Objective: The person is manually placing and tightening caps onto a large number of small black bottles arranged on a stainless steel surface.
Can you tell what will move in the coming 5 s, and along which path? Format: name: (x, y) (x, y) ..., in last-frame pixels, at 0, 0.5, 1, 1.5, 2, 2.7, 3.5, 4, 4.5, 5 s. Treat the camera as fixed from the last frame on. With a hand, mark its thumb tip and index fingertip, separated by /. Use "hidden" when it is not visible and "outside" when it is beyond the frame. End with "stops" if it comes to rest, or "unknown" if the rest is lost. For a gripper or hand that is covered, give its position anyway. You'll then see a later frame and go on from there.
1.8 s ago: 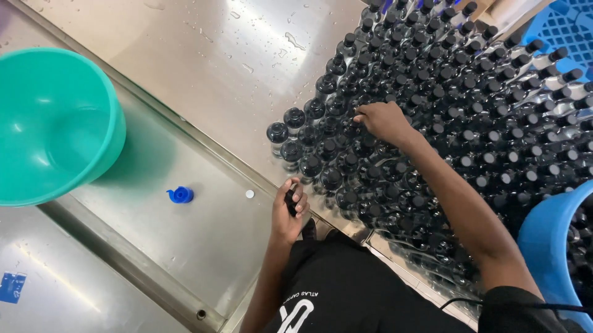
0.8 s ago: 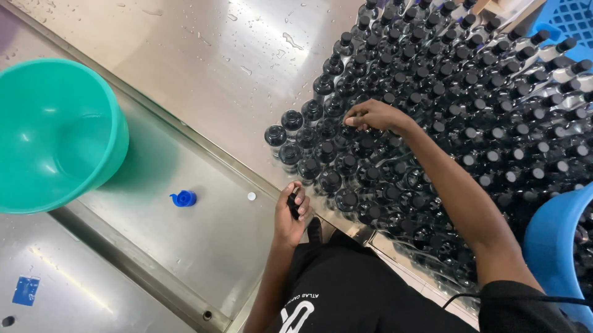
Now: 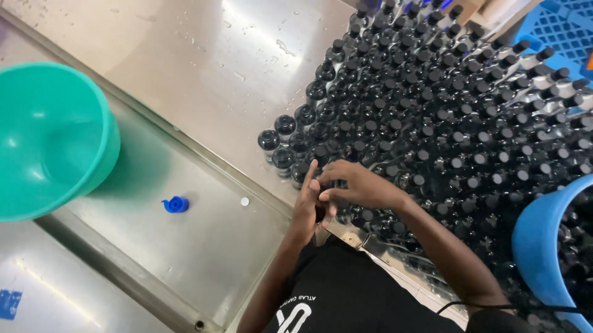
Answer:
black bottle cap: (322, 187) (360, 99) (356, 98) (354, 103) hidden hidden hidden hidden hidden hidden
black bottle cap: hidden (269, 205) (256, 210) (271, 199) (311, 181) (358, 92) (365, 78) (366, 81) hidden hidden
left hand: (312, 181)/(316, 164) (268, 199)/(263, 175) (254, 206)/(244, 190) (263, 194)/(258, 185) (307, 172)/(300, 167) (292, 178)/(278, 160) (237, 183)/(237, 175) (242, 187)/(242, 180) (329, 171)/(335, 167) outside
right hand: (323, 195)/(316, 186) (352, 108)/(357, 93) (350, 99)/(350, 100) (349, 105)/(346, 102) (327, 172)/(320, 146) (353, 99)/(353, 84) (358, 79)/(359, 79) (360, 82)/(359, 83) (385, 109)/(389, 89) outside

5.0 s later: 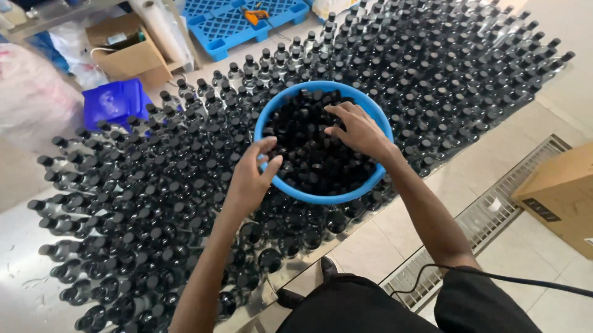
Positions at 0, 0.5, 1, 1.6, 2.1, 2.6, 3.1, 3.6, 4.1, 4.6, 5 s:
large handful of black caps: hidden hidden (312, 123) (317, 123) (302, 130) (316, 133) (300, 138) (208, 285) outside outside outside
black bottle cap: hidden hidden hidden hidden (339, 113) (336, 110) (339, 114) (294, 182) outside outside outside
left hand: (282, 158)/(275, 141) (309, 134)/(278, 117) (320, 129)/(300, 112) (318, 103)/(311, 113) (296, 112)/(293, 115) (302, 120)/(307, 122) (284, 126)/(298, 123) (175, 290)/(196, 265) outside outside outside
right hand: (326, 131)/(325, 108) (326, 142)/(319, 104) (328, 150)/(317, 112) (324, 130)/(316, 114) (336, 125)/(329, 111) (336, 118)/(325, 104) (341, 120)/(329, 106) (299, 188)/(285, 175) outside/(132, 332) outside outside

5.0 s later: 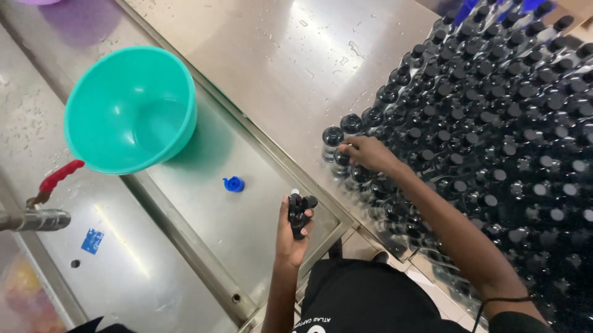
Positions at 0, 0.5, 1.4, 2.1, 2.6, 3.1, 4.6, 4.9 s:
large handful of black caps: (299, 214) (307, 204) (332, 206) (327, 202) (326, 202) (328, 202) (314, 206) (316, 204)
black bottle cap: hidden hidden (352, 191) (390, 130) (387, 130) (385, 129) hidden hidden
left hand: (282, 194)/(299, 198) (296, 188)/(306, 193) (325, 181)/(344, 186) (317, 182)/(334, 187) (314, 182)/(331, 187) (317, 182)/(334, 186) (306, 188)/(324, 191) (309, 186)/(326, 189)
right hand: (340, 145)/(341, 146) (336, 147)/(335, 147) (351, 199)/(345, 182) (382, 138)/(390, 122) (380, 133)/(382, 126) (380, 130)/(380, 128) (359, 141)/(361, 131) (356, 138)/(358, 135)

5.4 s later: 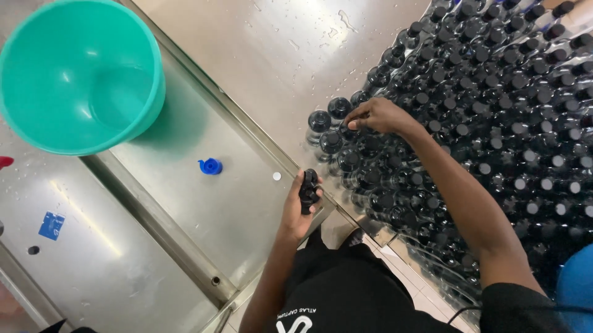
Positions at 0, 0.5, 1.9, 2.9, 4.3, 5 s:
large handful of black caps: (309, 191) (327, 195) (313, 195) (332, 195) (306, 209) (318, 200)
left hand: (300, 171)/(318, 177) (322, 172)/(340, 174) (307, 177)/(319, 176) (327, 173)/(339, 171) (296, 185)/(304, 195) (309, 175)/(317, 187)
right hand: (345, 128)/(345, 121) (339, 161)/(331, 151) (386, 93)/(384, 91) (384, 92)/(382, 88) (405, 69)/(403, 72) (406, 72)/(406, 76)

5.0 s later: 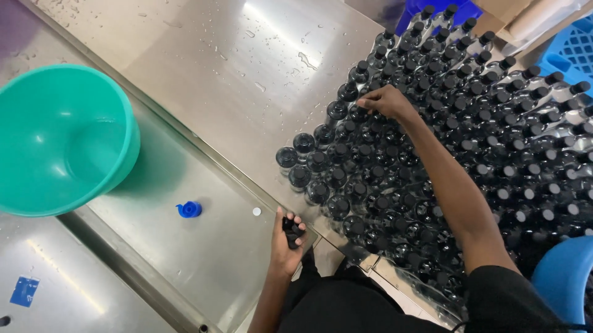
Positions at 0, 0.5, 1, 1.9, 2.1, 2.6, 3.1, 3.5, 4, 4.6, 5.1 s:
large handful of black caps: (292, 232) (311, 235) (316, 238) (276, 248) (279, 245) (289, 233) (297, 224) (299, 227) (270, 248) (278, 243) (294, 236)
black bottle cap: hidden hidden (309, 205) (351, 74) (349, 79) (351, 80) hidden hidden hidden hidden hidden
black bottle cap: hidden hidden hidden hidden hidden hidden hidden (312, 188) (340, 98) stops
left hand: (280, 209)/(289, 220) (287, 207)/(313, 225) (289, 209)/(318, 226) (278, 231)/(273, 234) (281, 227)/(276, 230) (287, 215)/(285, 219) (293, 202)/(289, 215) (289, 206)/(299, 211) (269, 233)/(264, 233) (277, 227)/(274, 226) (282, 216)/(301, 215)
right hand: (357, 101)/(359, 104) (321, 172)/(319, 163) (312, 214)/(302, 199) (343, 76)/(347, 80) (342, 81)/(344, 81) (345, 83)/(347, 82) (298, 229)/(291, 202) (309, 198)/(306, 184) (334, 105)/(338, 95) (334, 96)/(338, 104) (337, 100)/(344, 90)

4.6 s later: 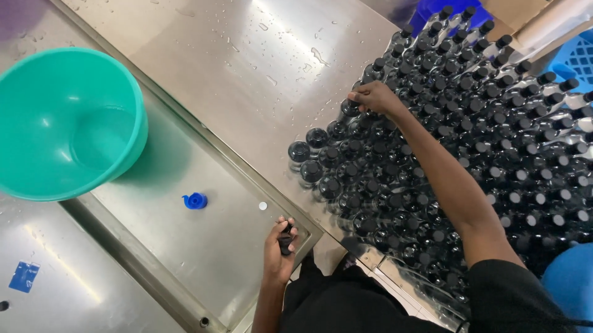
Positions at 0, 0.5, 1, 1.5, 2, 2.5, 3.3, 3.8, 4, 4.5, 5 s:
large handful of black caps: (285, 240) (303, 233) (315, 238) (303, 243) (289, 251) (296, 240) (312, 232) (296, 246) (280, 252) (277, 248) (289, 236)
black bottle cap: hidden hidden hidden (340, 134) (342, 119) (339, 122) (339, 130) hidden hidden hidden hidden
black bottle cap: hidden hidden hidden hidden hidden hidden (311, 213) (321, 137) (320, 126) stops
left hand: (285, 223)/(282, 222) (292, 212)/(310, 212) (315, 209)/(324, 225) (296, 212)/(314, 211) (291, 238)/(288, 224) (297, 229)/(298, 212) (295, 205)/(317, 203) (273, 216)/(298, 215) (264, 228)/(278, 226) (265, 225)/(274, 223) (284, 221)/(283, 214)
right hand: (348, 95)/(351, 103) (351, 98)/(358, 89) (316, 238)/(315, 213) (334, 141)/(334, 129) (335, 121)/(337, 121) (334, 123)/(334, 121) (308, 230)/(308, 207) (319, 142)/(321, 136) (318, 127)/(315, 124) (313, 126)/(313, 127) (312, 130)/(311, 130)

